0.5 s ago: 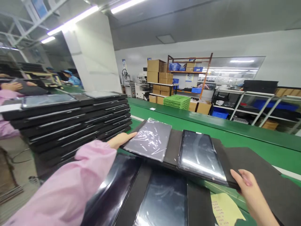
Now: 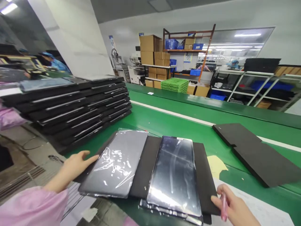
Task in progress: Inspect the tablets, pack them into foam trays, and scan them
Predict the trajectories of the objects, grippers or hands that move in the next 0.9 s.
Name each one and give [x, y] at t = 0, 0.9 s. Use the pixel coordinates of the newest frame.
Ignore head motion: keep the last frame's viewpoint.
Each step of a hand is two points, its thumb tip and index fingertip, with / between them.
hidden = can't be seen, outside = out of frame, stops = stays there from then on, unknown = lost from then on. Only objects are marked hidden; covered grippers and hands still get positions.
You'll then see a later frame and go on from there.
film-wrapped black tablet: [175, 175] [179, 167]
pink pen: [224, 206] [219, 223]
right hand: [214, 194]/[220, 194] [206, 201]/[205, 190]

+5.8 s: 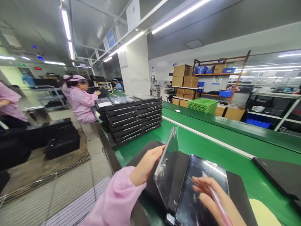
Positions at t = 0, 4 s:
left hand: [165, 148]/[170, 146] [210, 168]/[207, 154]

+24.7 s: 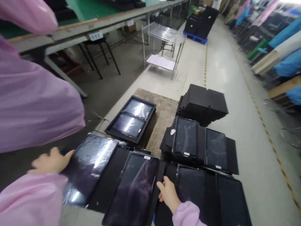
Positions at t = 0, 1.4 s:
black foam tray: [112, 179] [135, 155]
film-wrapped tablet with gray back: [88, 168] [126, 148]
film-wrapped black tablet: [134, 188] [144, 164]
black tablet with white label: [186, 138] [179, 145]
right hand: [159, 183]/[159, 180] [233, 156]/[230, 156]

